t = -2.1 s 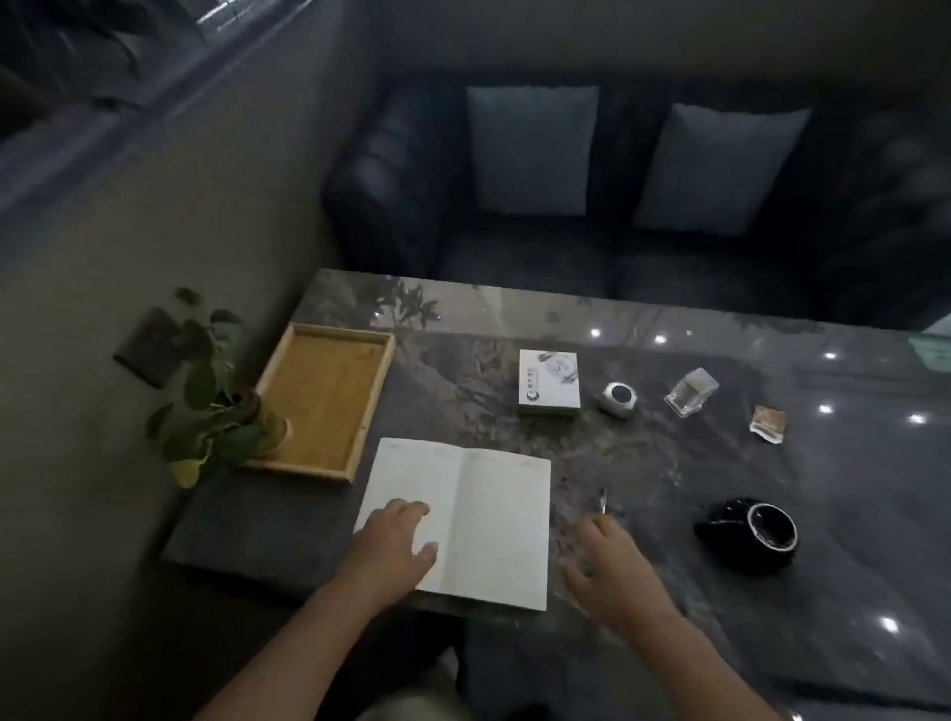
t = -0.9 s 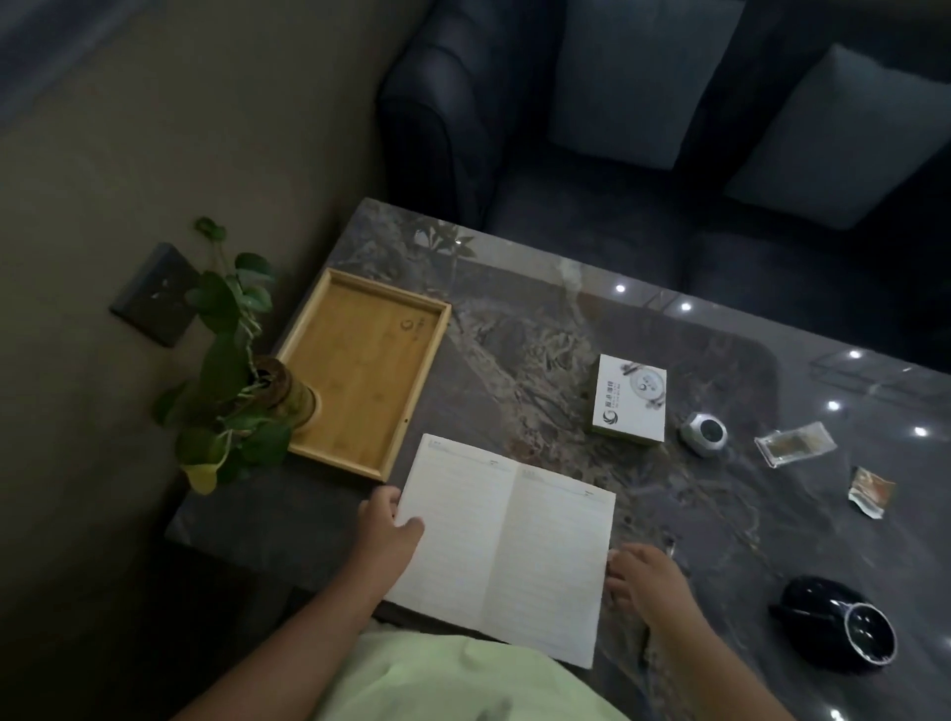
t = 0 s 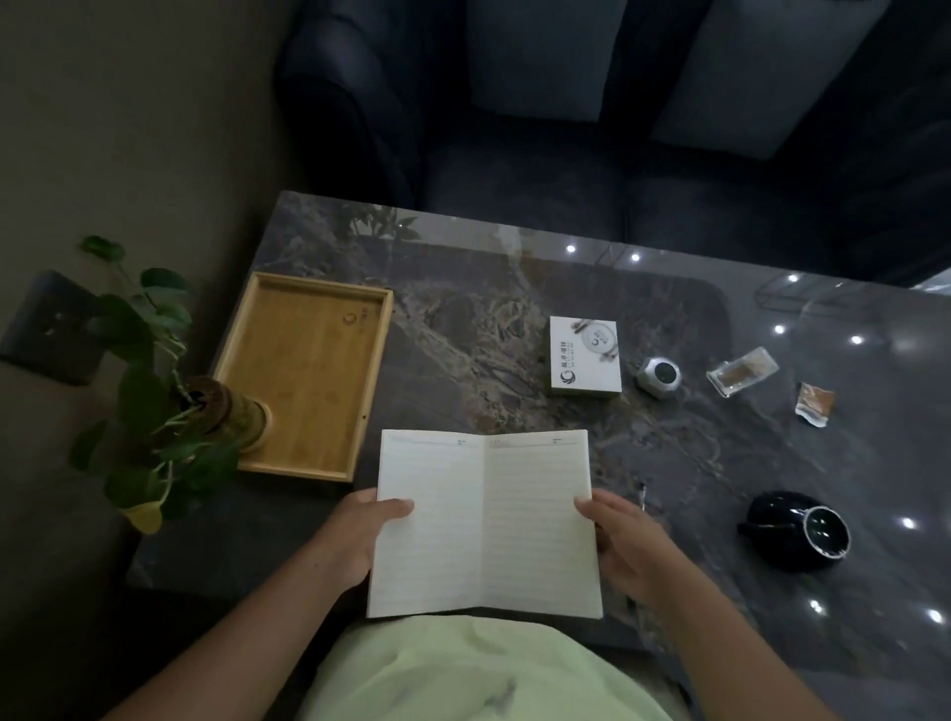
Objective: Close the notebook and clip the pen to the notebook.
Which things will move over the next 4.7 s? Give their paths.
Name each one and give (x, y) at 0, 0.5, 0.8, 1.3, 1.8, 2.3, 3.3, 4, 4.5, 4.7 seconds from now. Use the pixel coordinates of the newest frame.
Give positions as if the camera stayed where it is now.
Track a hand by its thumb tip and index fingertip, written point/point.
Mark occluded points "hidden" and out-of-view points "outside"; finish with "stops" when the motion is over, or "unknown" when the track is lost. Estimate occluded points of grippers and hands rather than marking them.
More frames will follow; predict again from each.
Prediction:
dark brown notebook: (484, 523) (507, 521) (506, 518) (507, 520) (532, 498) (580, 498) (586, 510) (608, 496) (601, 511) (588, 516)
left hand: (412, 507)/(417, 500) (469, 536)/(473, 513) (441, 535)/(443, 509) (436, 528)/(437, 493) (437, 444)/(504, 468) (524, 468)/(550, 503) (585, 490)/(578, 451) (636, 480)/(634, 465) (615, 511)/(610, 479) (601, 515)/(594, 477)
right hand: (575, 503)/(564, 501) (563, 538)/(565, 532) (568, 537)/(568, 532) (569, 537)/(567, 532) (592, 518)/(581, 504) (623, 513)/(596, 505) (629, 473)/(605, 467) (647, 460)/(626, 450) (640, 472)/(619, 459) (637, 477)/(611, 478)

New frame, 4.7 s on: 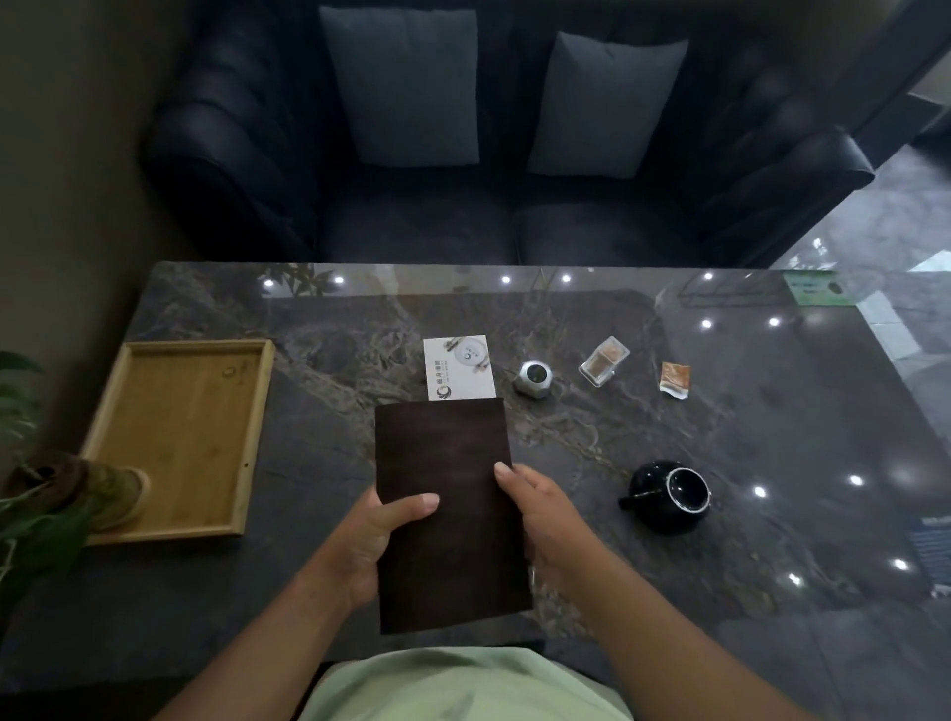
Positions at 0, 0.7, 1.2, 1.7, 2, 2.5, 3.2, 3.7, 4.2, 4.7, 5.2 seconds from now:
dark brown notebook: (450, 513) (402, 525) (389, 547) (397, 526) (411, 491) (440, 450) (438, 420) (439, 427) (445, 415) (447, 403) (453, 387)
black and clear pen: hidden (530, 544) (523, 539) (552, 487) (576, 427) (582, 299) (475, 207) (440, 216) (401, 231) (390, 247) (397, 256)
left hand: (444, 507)/(451, 475) (386, 522)/(396, 493) (377, 544)/(382, 504) (389, 527)/(387, 488) (401, 490)/(396, 445) (441, 455)/(427, 399) (431, 428)/(423, 375) (431, 428)/(425, 377) (434, 416)/(432, 356) (436, 407)/(429, 335) (439, 405)/(428, 336)
right hand: (491, 468)/(471, 473) (529, 488)/(542, 504) (533, 488)/(536, 513) (564, 452)/(569, 463) (589, 402)/(595, 402) (610, 269)/(616, 269) (509, 140)/(523, 119) (467, 151)/(478, 124) (412, 176)/(420, 139) (392, 210)/(401, 178) (391, 239)/(403, 210)

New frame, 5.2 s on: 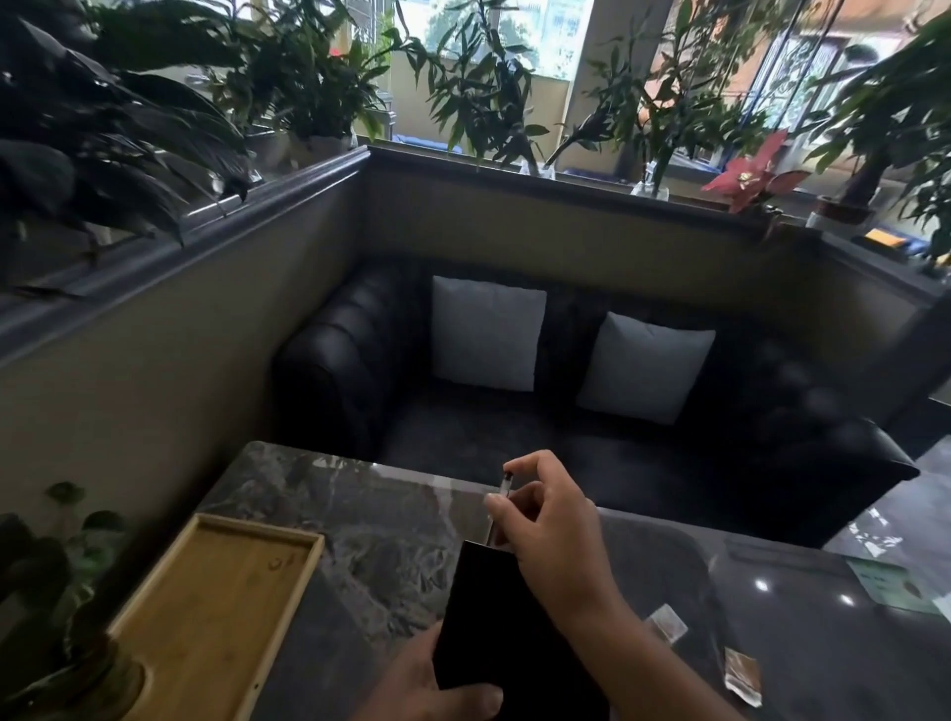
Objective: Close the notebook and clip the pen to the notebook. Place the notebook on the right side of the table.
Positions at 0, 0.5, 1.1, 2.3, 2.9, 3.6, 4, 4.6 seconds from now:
dark brown notebook: (517, 654) (519, 686) outside outside outside outside outside outside
black and clear pen: (495, 517) (487, 503) (476, 535) hidden hidden hidden hidden hidden
left hand: (503, 676)/(497, 586) (499, 689)/(512, 614) (501, 699)/(498, 651) outside/(502, 704) outside outside outside outside
right hand: (487, 496)/(502, 475) (470, 506)/(485, 482) (445, 568)/(473, 505) (464, 603)/(477, 622) (608, 684)/(598, 718) outside outside outside

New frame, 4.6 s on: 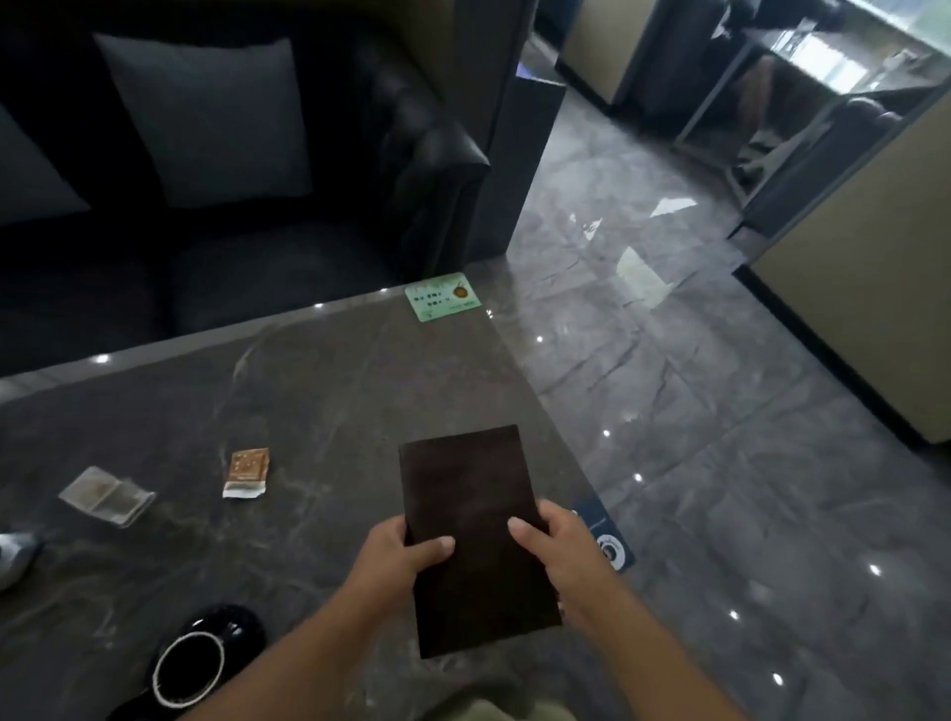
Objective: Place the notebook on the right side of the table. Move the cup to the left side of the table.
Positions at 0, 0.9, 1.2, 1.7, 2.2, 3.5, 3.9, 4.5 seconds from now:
dark brown notebook: (477, 538) (492, 434) stops
left hand: (453, 549)/(450, 528) (468, 442)/(460, 444) (472, 436)/(455, 439) (469, 441)/(452, 442) (466, 447)/(456, 456) (491, 440)/(457, 417) (310, 639)/(252, 601) outside
right hand: (510, 523)/(500, 514) (521, 416)/(525, 415) (521, 410)/(524, 411) (520, 414)/(535, 413) (523, 412)/(533, 415) (540, 422)/(547, 384) (369, 566)/(369, 493) outside

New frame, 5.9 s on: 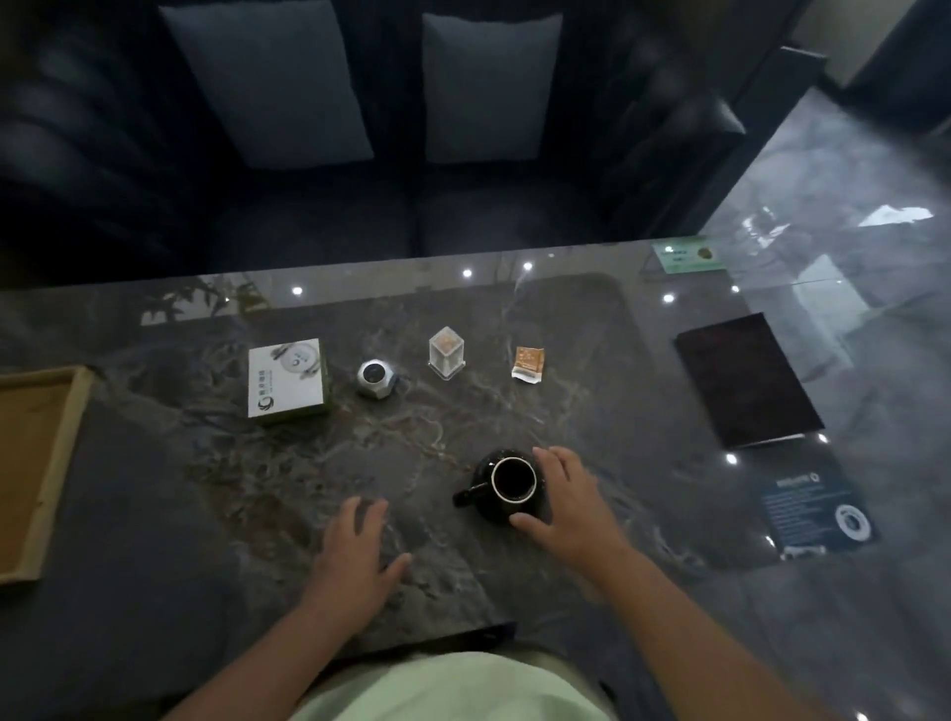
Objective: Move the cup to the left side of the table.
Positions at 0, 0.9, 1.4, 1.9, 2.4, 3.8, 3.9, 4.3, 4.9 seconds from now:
left hand: (407, 547)/(382, 498) (448, 591)/(392, 516) (447, 610)/(393, 520) (452, 613)/(392, 519) (456, 611)/(391, 522) (445, 598)/(392, 517) (430, 585)/(390, 516) (434, 514)/(415, 498) (484, 492)/(466, 482)
right hand: (512, 516)/(534, 449) (504, 530)/(514, 442) (498, 526)/(509, 446) (503, 502)/(509, 453) (503, 469)/(507, 488) (508, 429)/(533, 491) (522, 428)/(550, 487) (542, 469)/(542, 458) (544, 477)/(538, 468)

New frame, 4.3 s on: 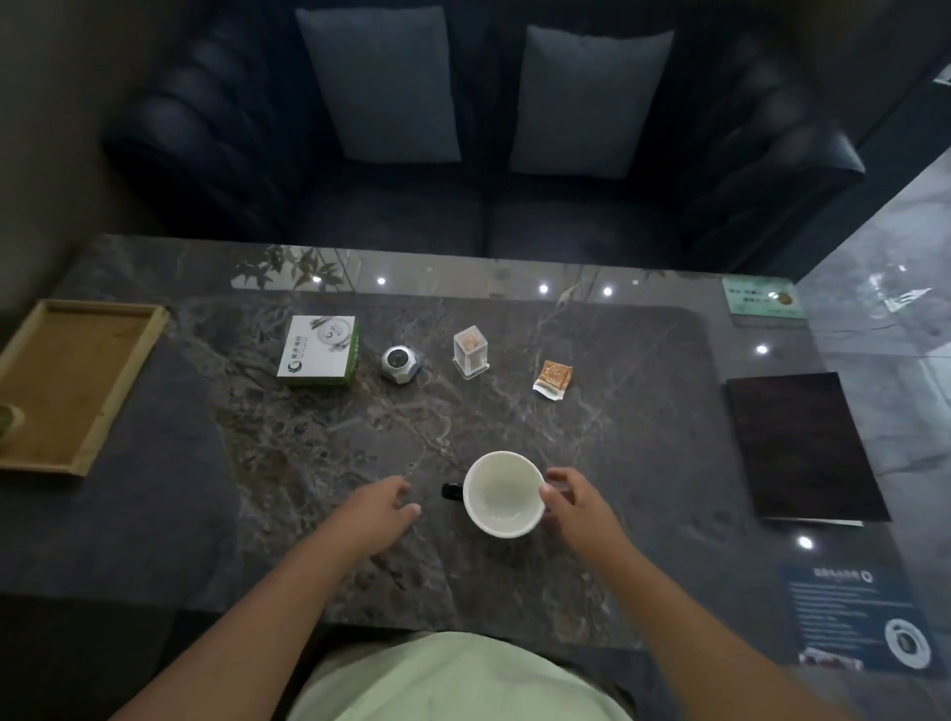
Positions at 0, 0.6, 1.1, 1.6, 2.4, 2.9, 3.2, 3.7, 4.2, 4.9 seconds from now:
black cup with white inside: (504, 495) (504, 495) (503, 496) (499, 499) (505, 522) (457, 477) (348, 450) (166, 431) (127, 464) (147, 501)
left hand: (418, 505)/(407, 486) (472, 496)/(460, 482) (470, 498)/(461, 486) (468, 512)/(458, 495) (467, 525)/(468, 504) (404, 477)/(419, 462) (287, 471)/(316, 435) (101, 447)/(146, 415) (69, 485)/(106, 450) (98, 521)/(109, 501)
right hand: (539, 488)/(543, 477) (539, 497)/(537, 486) (536, 497)/(528, 489) (532, 496)/(520, 486) (546, 519)/(535, 509) (503, 479)/(477, 455) (379, 454)/(377, 432) (198, 439)/(193, 420) (173, 463)/(138, 449) (179, 503)/(168, 486)

